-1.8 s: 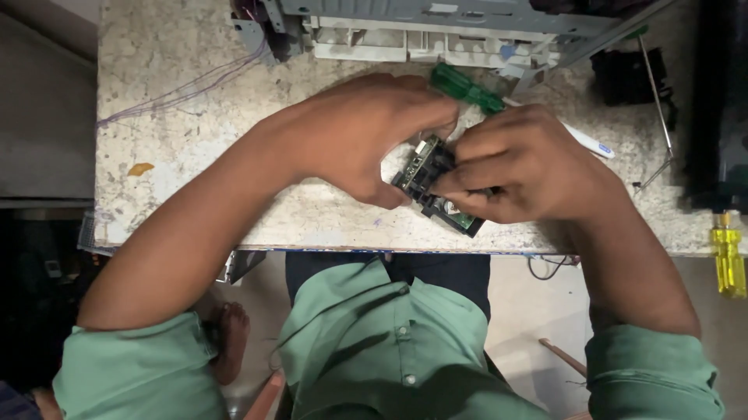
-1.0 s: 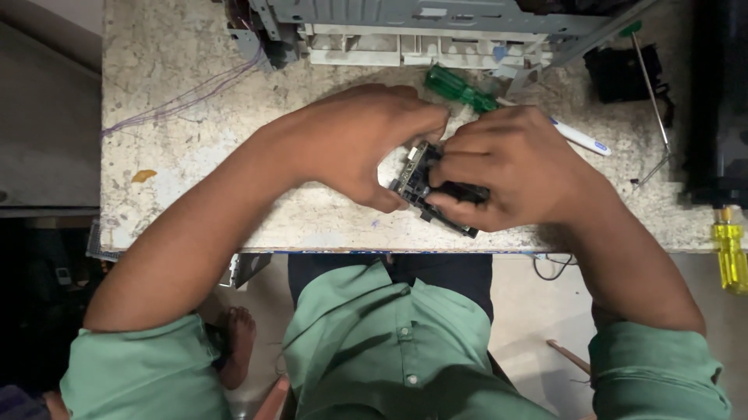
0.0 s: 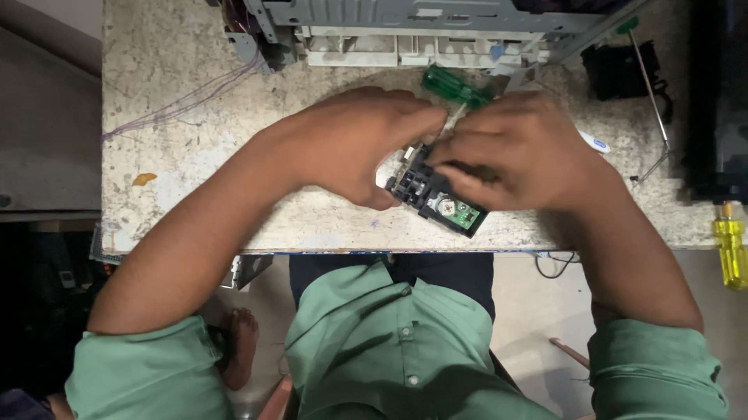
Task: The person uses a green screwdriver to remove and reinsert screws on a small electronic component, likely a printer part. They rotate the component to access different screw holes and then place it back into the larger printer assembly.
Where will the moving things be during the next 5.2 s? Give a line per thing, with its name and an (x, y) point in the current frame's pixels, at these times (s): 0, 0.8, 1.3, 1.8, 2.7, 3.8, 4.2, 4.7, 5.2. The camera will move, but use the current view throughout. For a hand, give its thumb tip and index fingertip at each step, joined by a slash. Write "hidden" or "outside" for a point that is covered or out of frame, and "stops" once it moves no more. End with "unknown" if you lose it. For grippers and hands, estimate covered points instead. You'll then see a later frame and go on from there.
black laser scanner unit with green circuit board: (437, 194) (438, 187) (440, 196) (436, 199) (419, 199) (411, 200) (420, 198) (413, 199) (419, 201)
green-handled screwdriver: (460, 89) (460, 89) (461, 102) (508, 135) (455, 196) (444, 250) (432, 337) (494, 253) (511, 198)
left hand: (385, 204)/(436, 133) (381, 204)/(405, 141) (373, 214)/(411, 148) (378, 220)/(417, 147) (371, 223)/(399, 151) (366, 226)/(394, 164) (369, 226)/(404, 163) (367, 225)/(395, 162) (365, 226)/(393, 163)
right hand: (447, 174)/(443, 161) (483, 134)/(494, 113) (492, 139)/(510, 112) (499, 176)/(487, 150) (450, 201)/(434, 193) (446, 243)/(431, 231) (429, 267)/(418, 258) (447, 221)/(442, 226) (458, 204)/(459, 191)

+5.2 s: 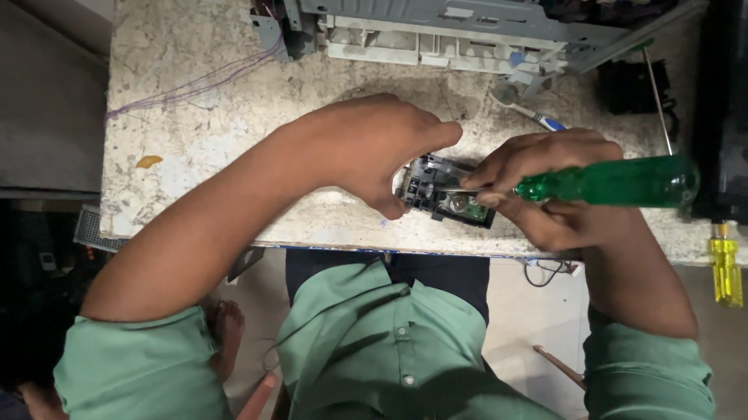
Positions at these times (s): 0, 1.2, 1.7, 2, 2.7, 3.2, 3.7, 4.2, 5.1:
black laser scanner unit with green circuit board: (450, 191) (460, 178) (475, 159) (458, 159) (451, 178) (453, 176) (452, 176) (431, 173) (436, 176)
green-handled screwdriver: (590, 184) (649, 156) (675, 95) (485, 119) (461, 146) (499, 75) (465, 106) stops
left hand: (390, 214)/(427, 149) (406, 207)/(439, 131) (413, 186)/(447, 109) (402, 177)/(453, 98) (398, 200)/(453, 126) (401, 203)/(421, 133) (398, 200)/(424, 138) (399, 204)/(419, 141) (401, 204)/(419, 147)
right hand: (497, 195)/(502, 181) (535, 163)/(564, 148) (574, 128)/(592, 122) (477, 139)/(492, 113) (439, 188)/(465, 134) (492, 117)/(518, 84) (462, 143)/(474, 124) (434, 182)/(439, 168) (442, 179)/(436, 170)

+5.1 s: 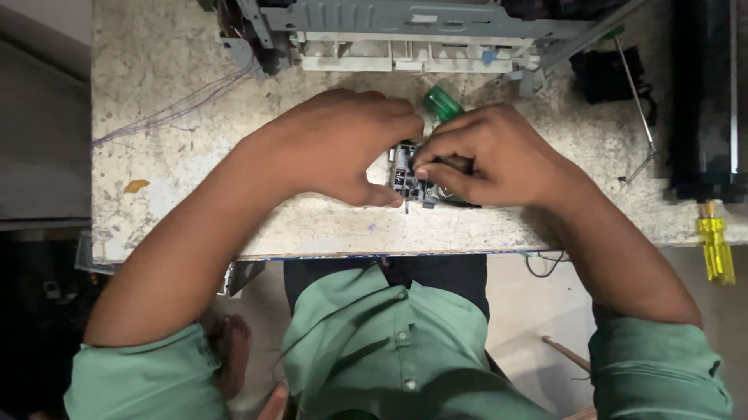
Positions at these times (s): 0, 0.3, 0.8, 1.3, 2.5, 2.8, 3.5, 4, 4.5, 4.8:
black laser scanner unit with green circuit board: (423, 175) (422, 176) (418, 176) (418, 176) (416, 174) (416, 175) (452, 138) (463, 143) (425, 83) (406, 97)
left hand: (391, 205)/(404, 148) (391, 205)/(408, 144) (388, 206)/(404, 143) (388, 206)/(401, 146) (387, 206)/(400, 145) (387, 205)/(403, 142) (405, 138)/(436, 114) (410, 146)/(429, 141) (366, 140)/(406, 81) (366, 141)/(393, 61)
right hand: (431, 178)/(424, 169) (437, 189)/(429, 175) (426, 187)/(426, 175) (429, 189)/(430, 174) (438, 197)/(423, 193) (431, 200)/(423, 182) (451, 160)/(473, 115) (457, 160)/(462, 118) (449, 140)/(498, 89) (421, 176)/(406, 157)

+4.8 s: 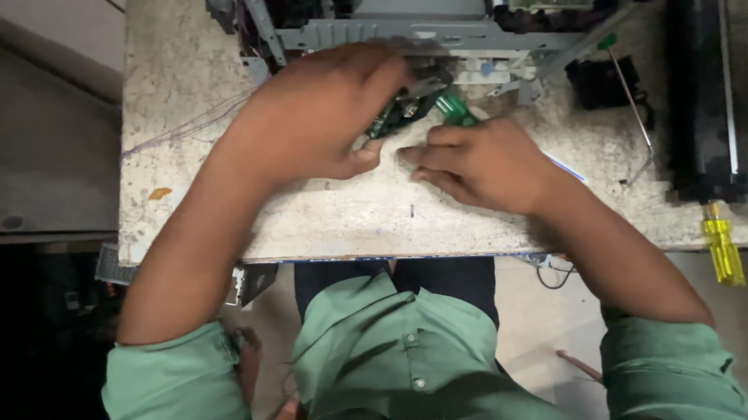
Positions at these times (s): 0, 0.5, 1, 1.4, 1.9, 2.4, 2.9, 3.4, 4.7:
black laser scanner unit with green circuit board: (409, 105) (414, 131) (435, 180) (430, 180) (428, 182) (419, 173) (434, 179) (428, 171) (433, 179)
left hand: (372, 146)/(396, 73) (383, 168)/(393, 91) (386, 198)/(409, 145) (390, 198)/(410, 146) (388, 198)/(410, 149) (388, 197)/(410, 145) (390, 200)/(417, 142) (390, 196)/(414, 140) (393, 196)/(409, 148)
right hand: (425, 180)/(410, 162) (450, 199)/(448, 184) (450, 175)/(429, 165) (449, 177)/(418, 175) (447, 183)/(417, 178) (446, 190)/(417, 181) (459, 182)/(421, 182) (429, 175)/(434, 163) (422, 175)/(423, 166)

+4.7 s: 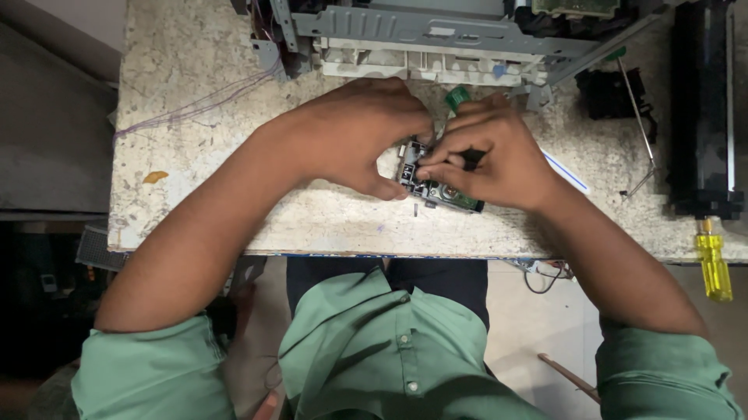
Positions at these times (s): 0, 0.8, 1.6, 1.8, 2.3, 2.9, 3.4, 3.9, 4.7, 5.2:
black laser scanner unit with green circuit board: (437, 182) (434, 182) (449, 174) (447, 159) (465, 152) (463, 145) (467, 138) (465, 127) (452, 129) (410, 110)
left hand: (395, 197)/(414, 149) (393, 197)/(421, 142) (400, 197)/(434, 136) (413, 188)/(453, 116) (440, 168)/(480, 79) (444, 151)/(473, 71) (443, 140)/(483, 57) (438, 145)/(482, 52) (430, 197)/(494, 78) (429, 179)/(417, 69)
right hand: (425, 177)/(428, 168) (432, 177)/(432, 173) (448, 162)/(459, 124) (446, 166)/(457, 109) (471, 147)/(458, 72) (461, 147)/(452, 70) (475, 128)/(458, 56) (479, 124)/(484, 55) (467, 133)/(460, 89) (491, 133)/(514, 116)

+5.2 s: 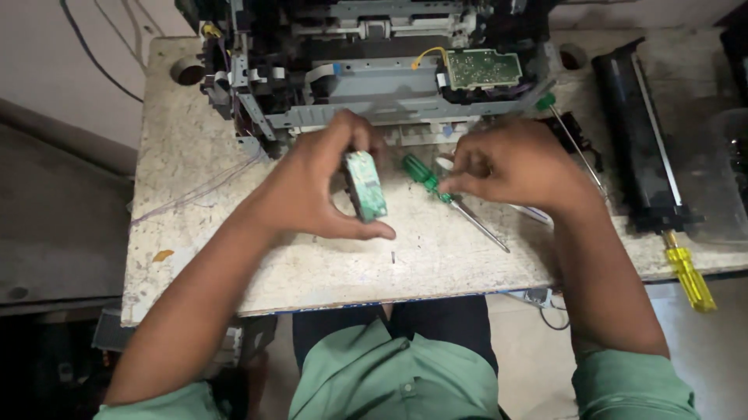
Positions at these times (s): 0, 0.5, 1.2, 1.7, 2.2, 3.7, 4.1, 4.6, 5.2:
black laser scanner unit with green circuit board: (365, 187) (364, 187) (356, 187) (361, 187) (359, 185) (306, 153) (262, 148) (275, 148) (315, 141)
green-handled screwdriver: (430, 181) (432, 190) (439, 190) (436, 190) (431, 188) (615, 111) (409, 85) (365, 117) (462, 48)
left hand: (389, 240)/(366, 155) (371, 235)/(364, 141) (345, 194)/(384, 133) (342, 176)/(384, 127) (337, 176)/(379, 128) (276, 159)/(312, 95) (214, 144)/(277, 77) (246, 150)/(287, 81) (306, 148)/(339, 102)
right hand: (446, 191)/(465, 175) (442, 222)/(450, 199) (438, 223)/(449, 197) (440, 223)/(451, 197) (438, 222)/(448, 194) (594, 130)/(594, 107) (433, 136)/(439, 72) (380, 151)/(397, 83) (444, 105)/(496, 26)

